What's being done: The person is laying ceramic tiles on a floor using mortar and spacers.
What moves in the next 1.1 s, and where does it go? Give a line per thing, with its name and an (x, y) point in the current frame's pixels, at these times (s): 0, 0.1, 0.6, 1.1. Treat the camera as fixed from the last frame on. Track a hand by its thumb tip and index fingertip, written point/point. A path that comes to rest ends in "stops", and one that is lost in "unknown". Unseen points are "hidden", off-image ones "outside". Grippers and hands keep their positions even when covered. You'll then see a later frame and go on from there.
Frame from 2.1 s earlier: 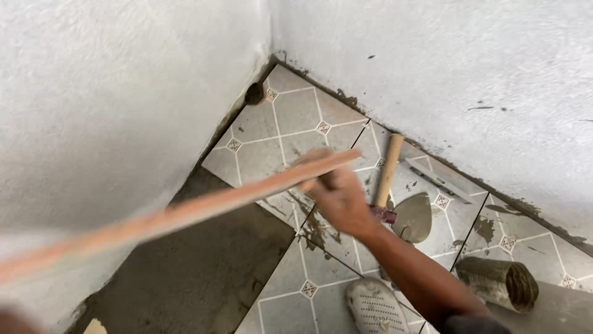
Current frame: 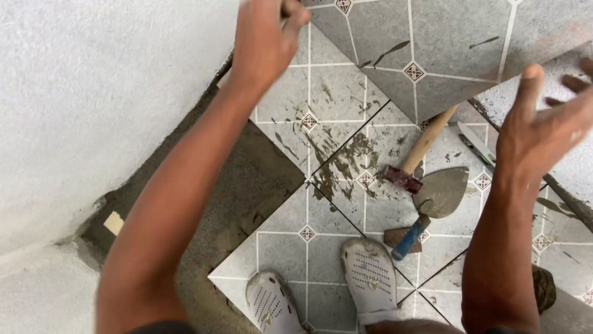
large grey patterned ceramic tile: (454, 28) (421, 44) stops
small dark pen-like tool: (284, 11) (286, 49) (291, 168) (294, 178)
left hand: (294, 39)/(287, 11) (289, 80)/(281, 42) (307, 170)/(297, 173) (303, 178)/(301, 176)
right hand: (523, 85)/(570, 67) (523, 92)/(579, 73) (330, 164)/(338, 132) (336, 166)/(339, 155)

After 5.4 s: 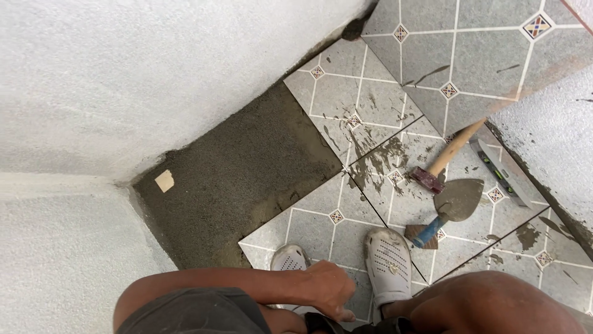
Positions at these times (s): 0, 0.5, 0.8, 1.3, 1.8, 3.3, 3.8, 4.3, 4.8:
mortar-coated plastic cup: hidden hidden hidden (328, 151) (313, 180) (255, 210) (264, 167) (308, 184) (309, 135)
left hand: (348, 321)/(329, 300) (341, 274)/(336, 276) (353, 276)/(372, 272) (337, 254)/(325, 260) (341, 257)/(332, 265) (347, 269)/(333, 272) (343, 263)/(333, 266) (340, 263)/(328, 266) (337, 260)/(324, 264)

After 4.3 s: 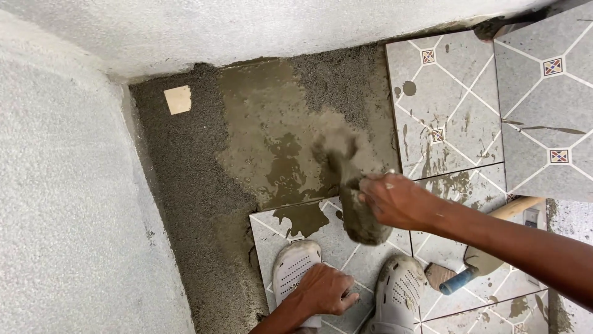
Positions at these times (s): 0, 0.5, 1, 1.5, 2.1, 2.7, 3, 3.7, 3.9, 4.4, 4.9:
mortar-coated plastic cup: (363, 212) (418, 175) (396, 187) (465, 185) (403, 227) (343, 224) (323, 210) (327, 199) (339, 189) (336, 190) (325, 234)
small dark pen-like tool: hidden (344, 290) (344, 290) (343, 289) (345, 293) (351, 300) (355, 299) stops
right hand: (363, 195)/(370, 198) (433, 206)/(442, 203) (406, 181)/(409, 184) (481, 219)/(491, 218) (405, 237)/(405, 229) (366, 249)/(374, 243) (329, 226)/(337, 220) (346, 213)/(340, 210) (327, 215)/(341, 212) (361, 233)/(365, 223) (324, 240)/(328, 231)

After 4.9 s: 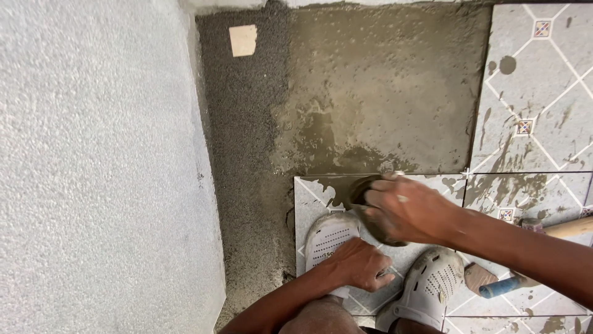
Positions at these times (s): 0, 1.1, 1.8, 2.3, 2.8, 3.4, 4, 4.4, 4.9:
mortar-coated plastic cup: (372, 206) (486, 235) (510, 243) stops
blue-handled trowel: (517, 282) (517, 282) (517, 282) (506, 273) outside (350, 45) (397, 39) (401, 74) (425, 71)
small dark pen-like tool: (382, 274) hidden hidden (366, 253) (381, 256) stops
left hand: (387, 280)/(367, 274) (375, 268)/(379, 267) (373, 252)/(383, 247) (375, 257)/(376, 246) (386, 259)/(379, 252) stops
right hand: (372, 212)/(375, 204) (491, 260)/(493, 253) (509, 287)/(526, 275) (479, 284)/(472, 281) (588, 242)/(589, 237) (351, 71)/(347, 77) (408, 73)/(398, 73) (438, 87)/(436, 107) (457, 84)/(447, 98)

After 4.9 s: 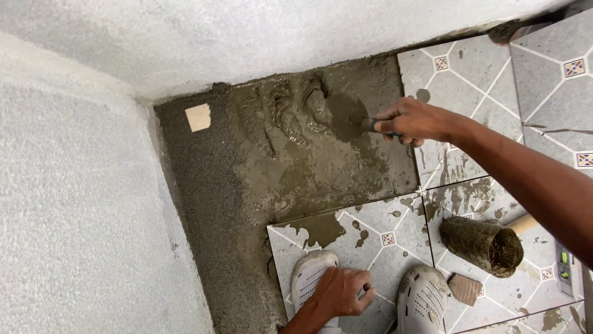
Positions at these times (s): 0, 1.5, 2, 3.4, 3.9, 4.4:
blue-handled trowel: (352, 118) (441, 98) (297, 172) (372, 169) (388, 142) (415, 121)
small dark pen-like tool: (363, 291) (358, 296) (358, 290) (351, 292) (347, 294) (343, 292)
left hand: (371, 292)/(360, 290) (367, 297)/(358, 295) (365, 294)/(353, 292) (359, 294)/(350, 292) (357, 293)/(346, 290) (353, 293)/(343, 291)
right hand: (379, 124)/(378, 134) (470, 132)/(468, 137) (323, 187)/(335, 195) (397, 177)/(394, 175) (418, 152)/(414, 154) (441, 146)/(442, 149)

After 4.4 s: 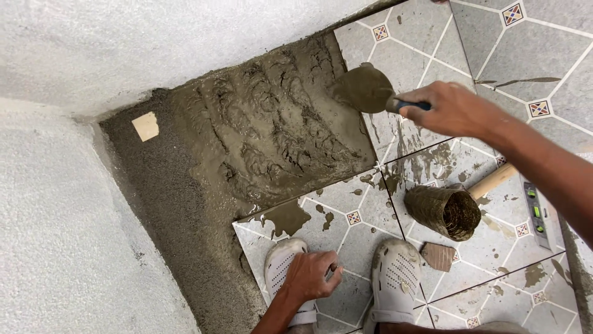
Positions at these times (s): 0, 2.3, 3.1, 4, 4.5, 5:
blue-handled trowel: (371, 92) (518, 268) outside stops
small dark pen-like tool: (330, 272) (319, 277) (315, 276) (316, 270) hidden hidden
left hand: (340, 270)/(331, 270) (334, 276)/(321, 282) (330, 274)/(319, 278) (327, 270)/(319, 273) unknown
right hand: (397, 113)/(404, 115) (474, 285)/(467, 296) (497, 255)/(511, 249) (503, 252)/(519, 251) (514, 240)/(536, 244) (466, 234)/(479, 226)

